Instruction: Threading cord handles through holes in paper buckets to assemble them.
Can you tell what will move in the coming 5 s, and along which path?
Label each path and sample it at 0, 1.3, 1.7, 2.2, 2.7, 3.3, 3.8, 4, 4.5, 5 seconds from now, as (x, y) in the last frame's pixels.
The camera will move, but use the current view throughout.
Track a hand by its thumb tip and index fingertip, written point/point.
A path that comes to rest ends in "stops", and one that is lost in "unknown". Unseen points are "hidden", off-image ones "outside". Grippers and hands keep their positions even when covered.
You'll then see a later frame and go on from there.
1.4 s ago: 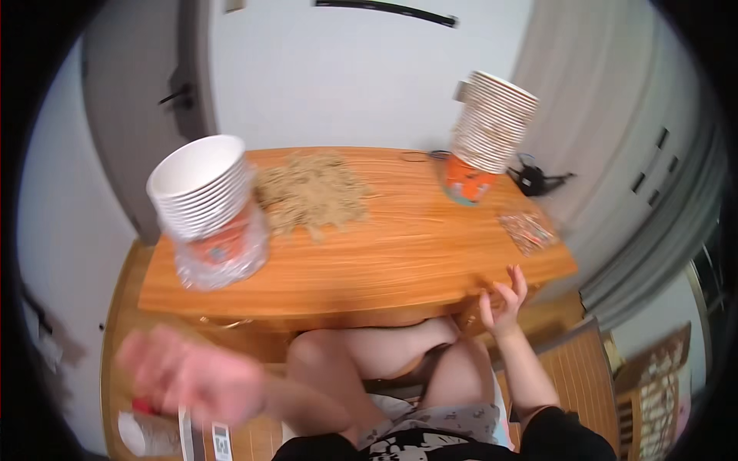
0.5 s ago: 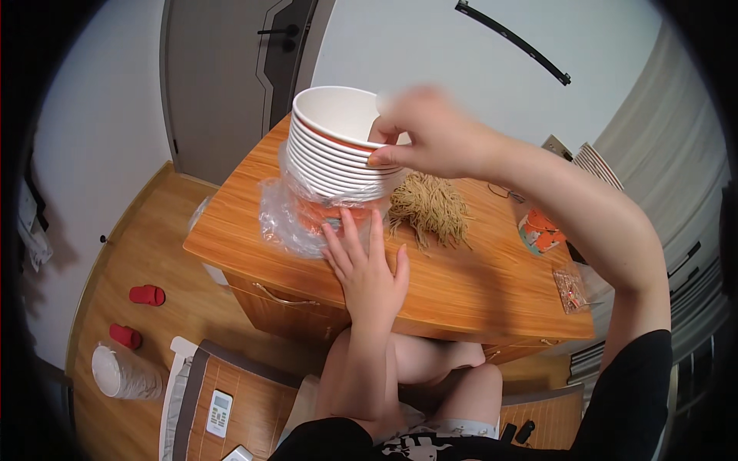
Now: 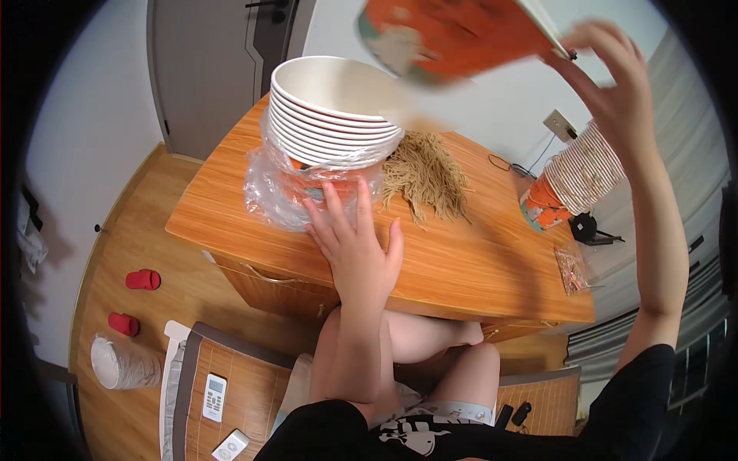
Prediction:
orange trick-or-treat paper bucket: (459, 35) (551, 267) (545, 258) (554, 264) stops
tan twine cord: hidden hidden (417, 217) (477, 279) (525, 327) (510, 390) (531, 407) (538, 413) (524, 377) (487, 350)
left hand: (390, 224)/(363, 179) (527, 303)/(513, 246) (527, 302)/(511, 248) (522, 300)/(519, 255) (520, 330)/(532, 301) (484, 286)/(482, 260) (397, 167)/(420, 143) (428, 178)/(449, 147) (527, 357)/(530, 353) (496, 325)/(496, 318)
right hand: (557, 62)/(564, 41) (442, 255)/(447, 246) (417, 228)/(423, 227) (506, 322)/(511, 319) (574, 381)/(574, 380) (587, 456)/(583, 456) (560, 439)/(561, 437) (545, 419)/(546, 417) (555, 347)/(558, 346) (512, 322)/(510, 312)

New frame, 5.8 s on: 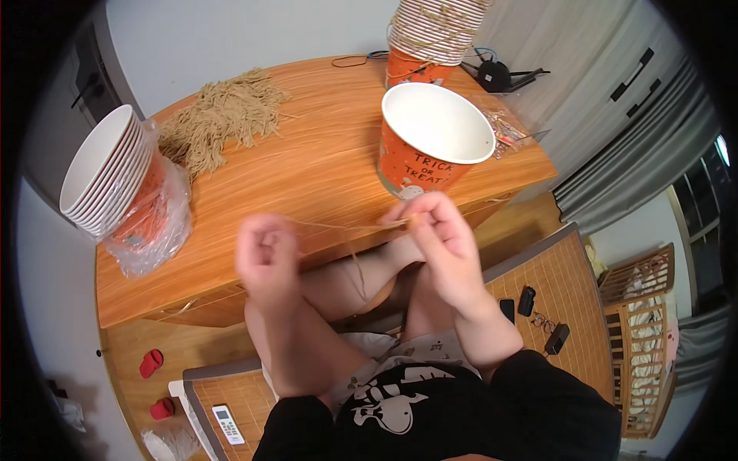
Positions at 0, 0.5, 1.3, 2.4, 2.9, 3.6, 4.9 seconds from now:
orange trick-or-treat paper bucket: (431, 139) (431, 139) (368, 158) (272, 124) (272, 124) (340, 157) (316, 159)
tan twine cord: (360, 256) (500, 251) hidden (376, 256) (334, 285) (309, 280) (357, 236)
thin tan twine strand: (317, 225) (272, 188) (263, 180) hidden hidden hidden hidden
left hand: (286, 223)/(279, 218) (237, 144)/(218, 134) (346, 237)/(307, 207) (369, 243)/(383, 238) (284, 219)/(299, 227) (291, 235)/(304, 253) (365, 242)/(367, 239)
right hand: (413, 219)/(407, 212) (613, 220)/(610, 210) (444, 236)/(432, 194) (390, 241)/(382, 233) (300, 161)/(287, 133) (420, 148)/(408, 145) (358, 233)/(342, 214)

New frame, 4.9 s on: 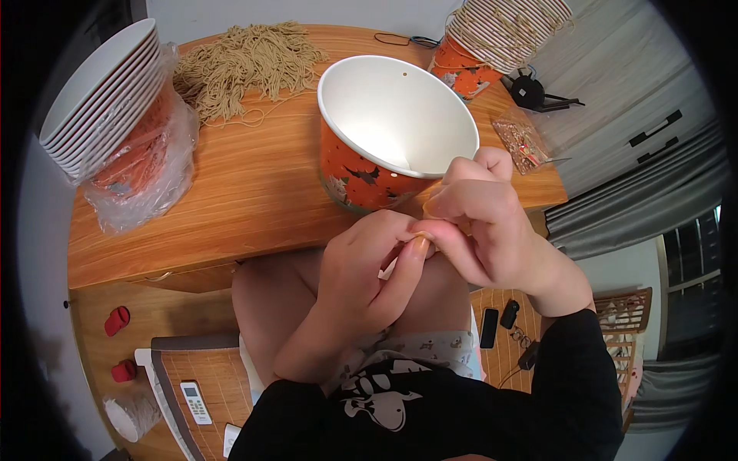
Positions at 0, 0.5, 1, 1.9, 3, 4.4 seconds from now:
orange trick-or-treat paper bucket: (390, 133) (390, 133) (382, 127) (380, 128) (400, 132) (405, 136)
tan twine cord: (415, 233) (394, 187) (392, 186) (378, 200) (398, 201) (413, 207)
left hand: (417, 240)/(420, 237) (387, 201)/(384, 209) (388, 196)/(382, 205) (390, 194)/(380, 203) (402, 211)/(408, 205) (409, 222)/(412, 207)
right hand: (419, 230)/(418, 207) (453, 186)/(446, 129) (427, 143)/(397, 91) (412, 155)/(362, 109) (387, 242)/(438, 203) (422, 226)/(466, 200)

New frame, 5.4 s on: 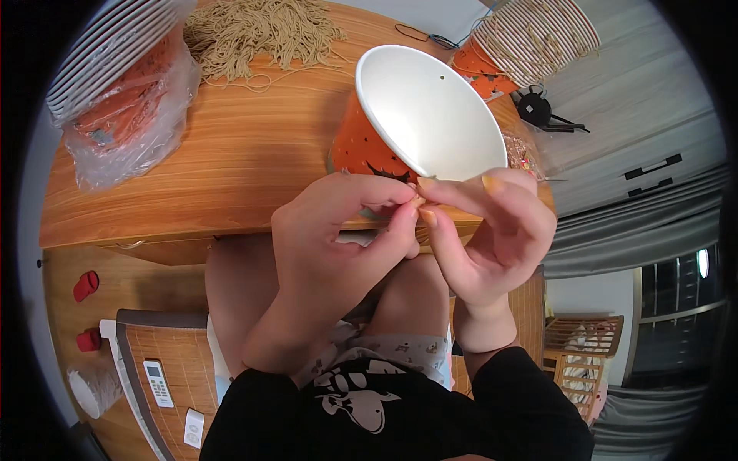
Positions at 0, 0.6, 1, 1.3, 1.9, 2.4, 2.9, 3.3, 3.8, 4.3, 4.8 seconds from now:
orange trick-or-treat paper bucket: (417, 124) (418, 124) (418, 123) (418, 123) (422, 124) (422, 122) (426, 128) (431, 129) (430, 131) stops
tan twine cord: (417, 198) (417, 197) (416, 192) (416, 193) (421, 195) (430, 194) (430, 212) (431, 211) (445, 234) (438, 269) (435, 271)
left hand: (404, 208)/(404, 194) (401, 215)/(405, 198) (402, 209)/(402, 188) (400, 207)/(402, 196) (403, 210)/(402, 198) (411, 203)/(413, 178) (416, 199)/(432, 183) (414, 196)/(428, 186) (428, 204)/(438, 184) (441, 237)/(447, 231) (433, 229)/(439, 213)
right hand: (423, 208)/(475, 179) (422, 202)/(455, 169) (424, 200)/(489, 159) (424, 197)/(521, 154) (429, 196)/(522, 148) (444, 197)/(561, 147) (439, 231)/(520, 201) (442, 238)/(504, 233) (410, 260)/(472, 232) (412, 291)/(473, 259) (412, 306)/(477, 273)

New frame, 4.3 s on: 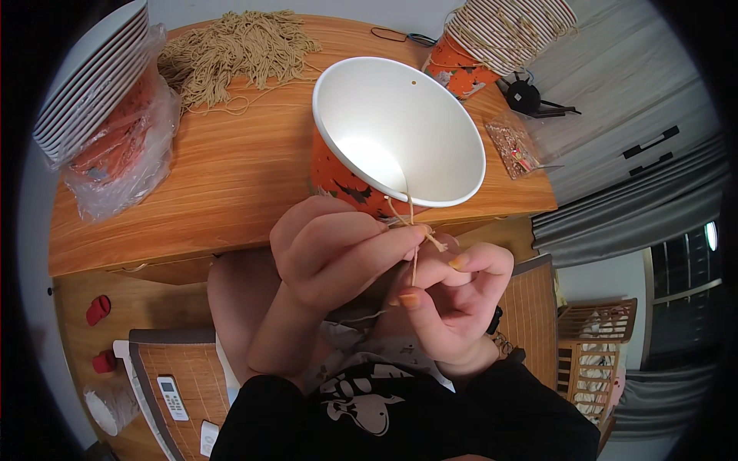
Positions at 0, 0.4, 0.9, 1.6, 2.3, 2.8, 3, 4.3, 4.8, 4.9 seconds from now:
orange trick-or-treat paper bucket: (393, 138) (396, 137) (393, 132) (413, 178) (371, 152) (398, 122) (404, 135) stops
tan twine cord: (414, 271) (410, 273) (409, 274) (430, 154) (455, 129) (445, 149) (421, 152) (472, 156) (467, 153) (460, 151)
left hand: (416, 239)/(416, 232) (408, 231)/(406, 216) (400, 220)/(386, 195) (404, 268)/(283, 112) (442, 364)/(429, 329) (345, 212)/(394, 186) (286, 210)/(331, 193) (460, 239)/(437, 248) (437, 242)/(430, 246) (433, 243)/(429, 246)
right hand: (392, 295)/(447, 259) (392, 309)/(453, 273) (391, 323)/(443, 286) (569, 144)/(553, 129) (539, 188)/(510, 172) (447, 225)/(449, 154) (441, 215)/(454, 150) (477, 236)/(487, 202) (463, 237)/(478, 206) (457, 240)/(465, 211)

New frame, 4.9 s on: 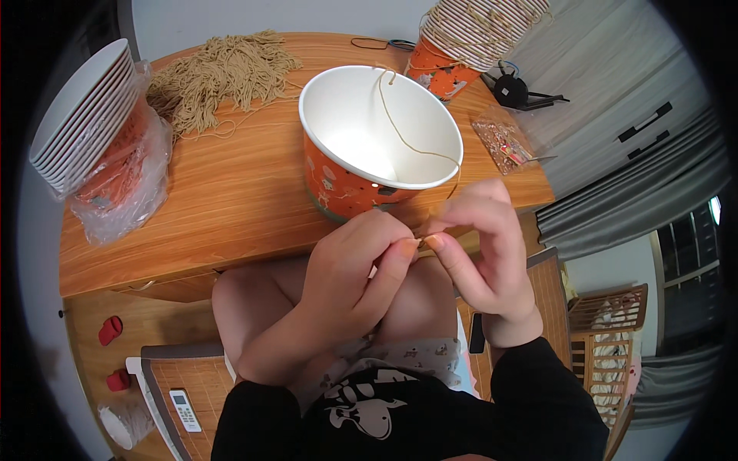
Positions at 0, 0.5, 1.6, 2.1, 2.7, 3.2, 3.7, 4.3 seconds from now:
orange trick-or-treat paper bucket: (376, 142) (376, 142) (373, 141) (374, 140) (386, 152) (397, 152) (405, 152) (407, 147)
tan twine cord: (429, 153) (424, 152) (407, 154) (434, 165) (419, 172) (438, 182) (440, 178) (439, 176)
left hand: (410, 246)/(407, 249) (397, 255)/(395, 249) (378, 216)/(373, 214) (372, 212)/(368, 211) (366, 211)/(359, 210) (375, 214)/(368, 198) (387, 221)/(391, 214) (395, 230)/(392, 209)
right hand: (434, 241)/(435, 212) (402, 248)/(399, 214) (416, 204)/(408, 165) (395, 181)/(367, 141) (404, 183)/(368, 145) (424, 188)/(425, 148) (399, 246)/(402, 239) (396, 247)/(419, 223)

